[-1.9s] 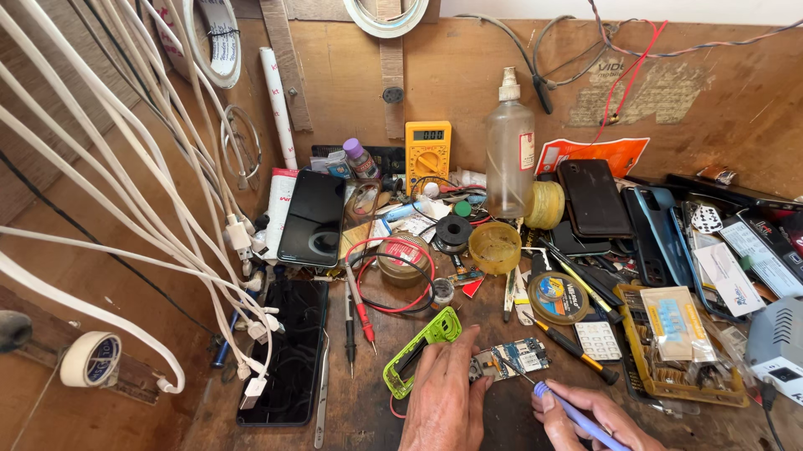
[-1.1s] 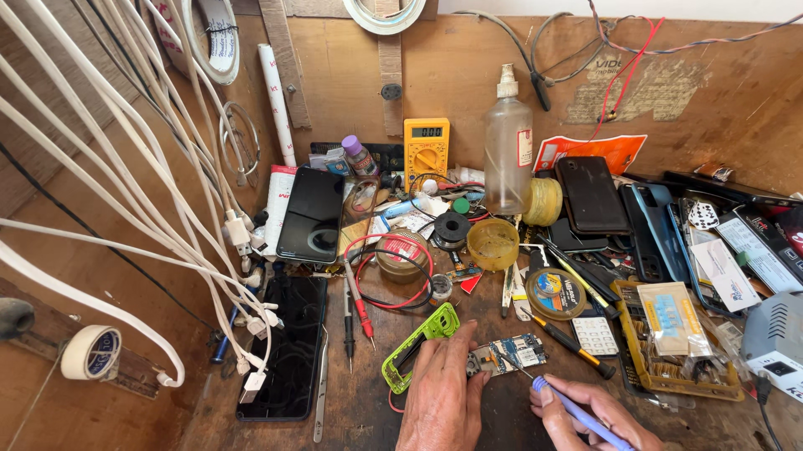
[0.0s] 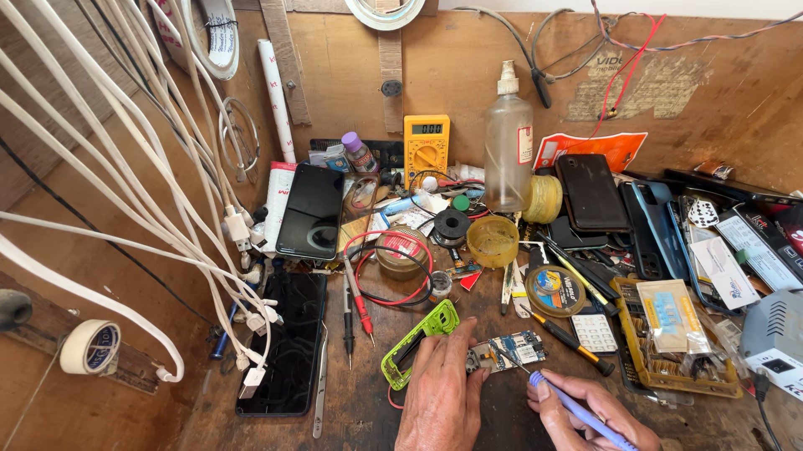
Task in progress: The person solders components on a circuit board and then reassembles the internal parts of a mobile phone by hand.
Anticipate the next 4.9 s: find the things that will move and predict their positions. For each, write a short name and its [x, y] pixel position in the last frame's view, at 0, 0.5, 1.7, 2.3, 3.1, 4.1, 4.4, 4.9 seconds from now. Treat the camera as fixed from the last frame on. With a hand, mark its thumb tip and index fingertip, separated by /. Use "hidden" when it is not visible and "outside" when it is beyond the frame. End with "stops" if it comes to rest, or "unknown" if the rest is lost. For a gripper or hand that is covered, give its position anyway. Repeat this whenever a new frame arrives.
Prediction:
purple-handled soldering iron: [566, 400] [567, 399] [568, 403] [580, 401] [589, 399] [571, 388] [577, 387] [577, 381]
lime green phone housing: [418, 342] [418, 342] [418, 342] [418, 342] [433, 347] [417, 376] [438, 363] [480, 399]
left hand: [478, 376]/[469, 320] [478, 377]/[468, 319] [478, 378]/[468, 320] [462, 353]/[450, 327] [432, 338]/[424, 325] [405, 340]/[408, 317] [428, 327]/[434, 314] [464, 353]/[464, 328]
right hand: [543, 383]/[548, 369] [546, 384]/[551, 372] [547, 384]/[551, 370] [561, 383]/[561, 370] [565, 384]/[565, 366] [524, 363]/[528, 339] [530, 362]/[534, 338] [516, 363]/[537, 337]

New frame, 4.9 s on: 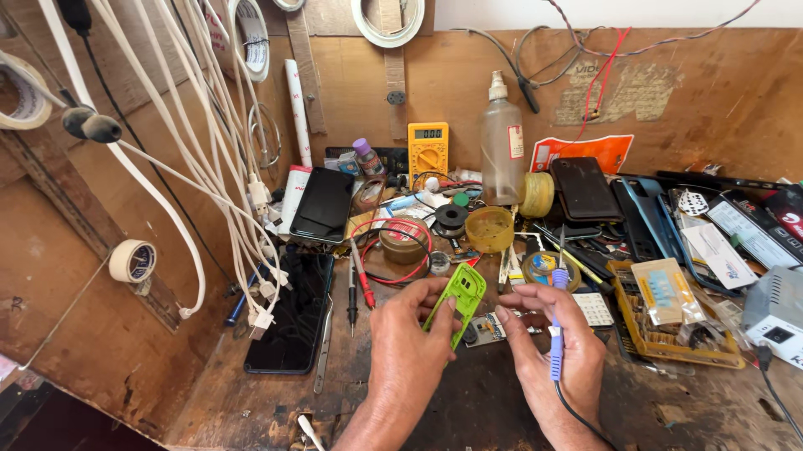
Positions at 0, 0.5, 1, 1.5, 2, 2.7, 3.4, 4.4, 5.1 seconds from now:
purple-handled soldering iron: [556, 326] [527, 310] [513, 307] [518, 305] [530, 308] [530, 321] [543, 318] [532, 308] [572, 312]
lime green phone housing: [454, 304] [441, 303] [425, 317] [389, 332] stops
phone circuit board: [494, 328] [494, 328] [494, 328] [494, 328] [494, 328] [496, 320] [499, 313] [501, 307] [501, 307]
left hand: [451, 300]/[453, 283] [437, 304]/[434, 287] [415, 310]/[407, 288] [464, 303]/[467, 266] [463, 302]/[451, 251] [456, 301]/[450, 244] [472, 311]/[463, 240] [476, 306]/[457, 241] [475, 306]/[460, 250]
right hand: [500, 313]/[519, 288] [482, 300]/[493, 293] [478, 298]/[489, 291] [478, 298]/[492, 291] [486, 300]/[501, 288] [494, 337]/[498, 294] [501, 321]/[512, 296] [495, 316]/[507, 297] [525, 296]/[543, 292]

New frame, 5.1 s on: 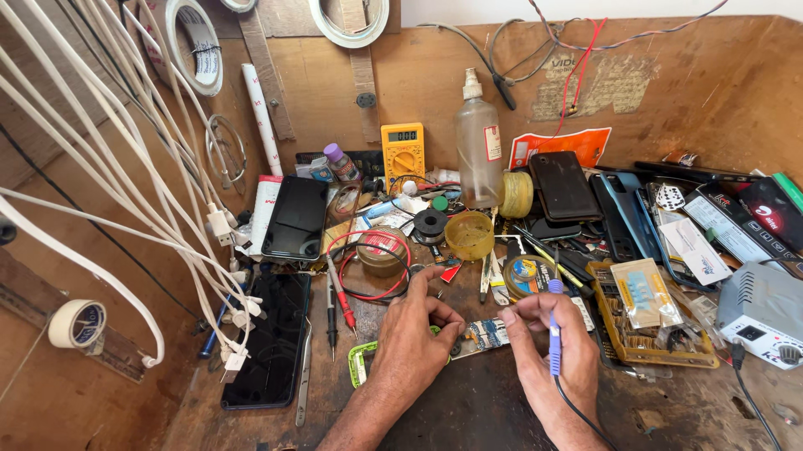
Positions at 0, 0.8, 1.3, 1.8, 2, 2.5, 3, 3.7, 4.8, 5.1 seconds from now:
purple-handled soldering iron: [555, 330] [572, 359] [556, 352] [551, 370] stops
left hand: [457, 327]/[439, 268] [458, 326]/[439, 274] [457, 325]/[443, 282] [456, 324]/[442, 283] [456, 324]/[442, 282] [455, 324]/[442, 284] [455, 325]/[443, 285] [455, 326]/[445, 289] stops
right hand: [507, 315]/[525, 309] [560, 320]/[537, 296] [534, 343]/[532, 322] [519, 360]/[521, 348] stops

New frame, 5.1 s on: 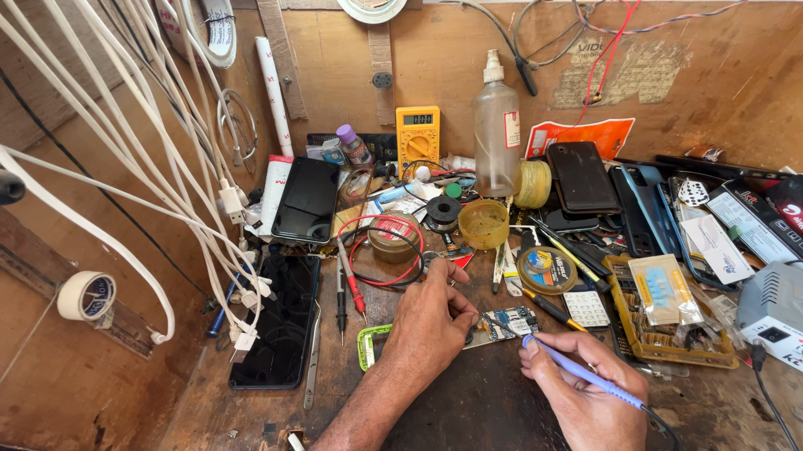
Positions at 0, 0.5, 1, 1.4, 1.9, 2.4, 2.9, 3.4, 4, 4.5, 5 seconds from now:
purple-handled soldering iron: [563, 361] [563, 362] [562, 362] [562, 361] [573, 361] [572, 360] [571, 361] [571, 358] [553, 367] [482, 343] [509, 343]
lime green phone housing: [380, 345] [380, 345] [380, 345] [380, 345] [380, 345] [380, 345] [380, 345] [380, 345] [415, 344] stops
left hand: [469, 316]/[461, 282] [470, 315]/[461, 281] [469, 316]/[461, 283] [470, 315]/[460, 282] [470, 316]/[460, 282] [470, 316]/[461, 283] [469, 316]/[462, 282] [454, 302]/[449, 264] [426, 372]/[417, 306] stops
right hand: [533, 350]/[536, 338] [530, 350]/[533, 337] [531, 351]/[535, 338] [530, 351]/[534, 338] [543, 344]/[542, 333] [541, 342]/[542, 332] [542, 343]/[543, 330] [542, 344]/[543, 330] [519, 335]/[508, 312] [439, 346]/[469, 310] [472, 350]/[494, 317]

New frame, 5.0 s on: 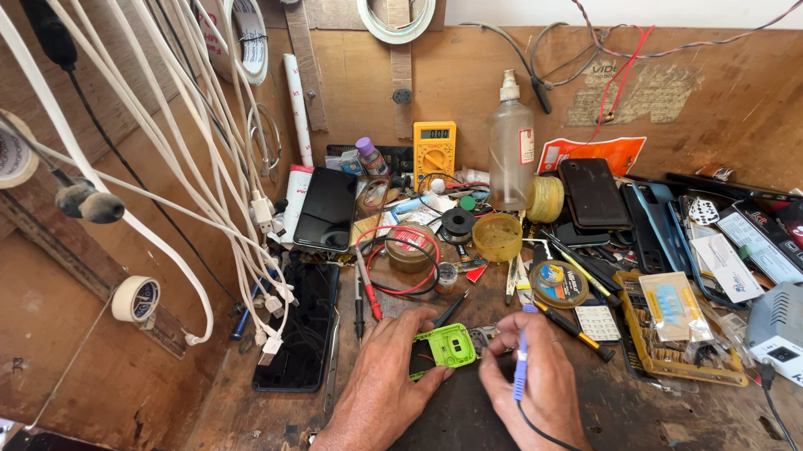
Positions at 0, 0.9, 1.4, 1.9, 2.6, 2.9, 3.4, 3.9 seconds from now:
purple-handled soldering iron: [522, 352] [551, 350] [557, 349] [559, 349] [561, 349] [559, 350] [572, 350] [573, 351]
lime green phone housing: [433, 351] [405, 356] stops
phone circuit board: [492, 340] [492, 340] [492, 340] [492, 340] [492, 340] [492, 340] [515, 332] [514, 334]
left hand: [444, 377]/[431, 312] [486, 342]/[488, 295] [490, 332]/[481, 293] [493, 331]/[480, 291] [498, 335]/[478, 292] [497, 333]/[467, 286] [488, 326]/[464, 287] [485, 327]/[465, 291]
right hand: [486, 358]/[508, 326] [507, 333]/[528, 324] [508, 332]/[533, 324] [511, 333]/[536, 328] [512, 333]/[535, 329] [511, 334]/[534, 331] [525, 330]/[547, 328] [530, 331]/[546, 329]

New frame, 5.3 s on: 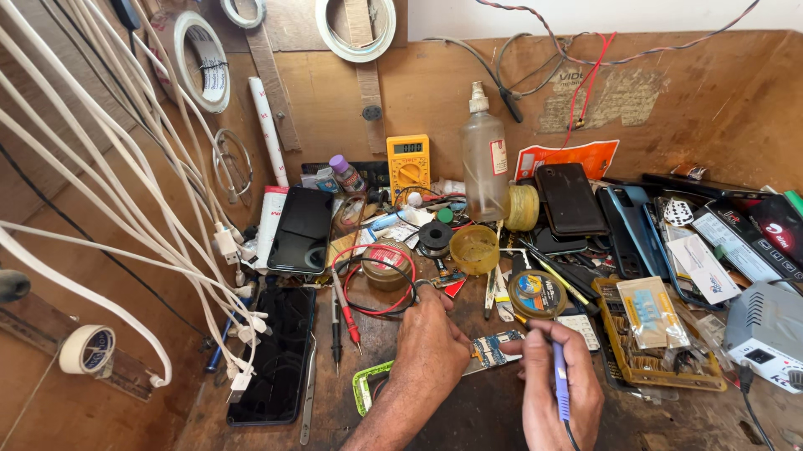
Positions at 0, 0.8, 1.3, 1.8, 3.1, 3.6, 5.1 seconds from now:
purple-handled soldering iron: [558, 365] [563, 381] [559, 384] stops
right hand: [534, 335]/[534, 326] [531, 367]/[530, 350] [526, 372]/[527, 360] [523, 373]/[525, 363] stops

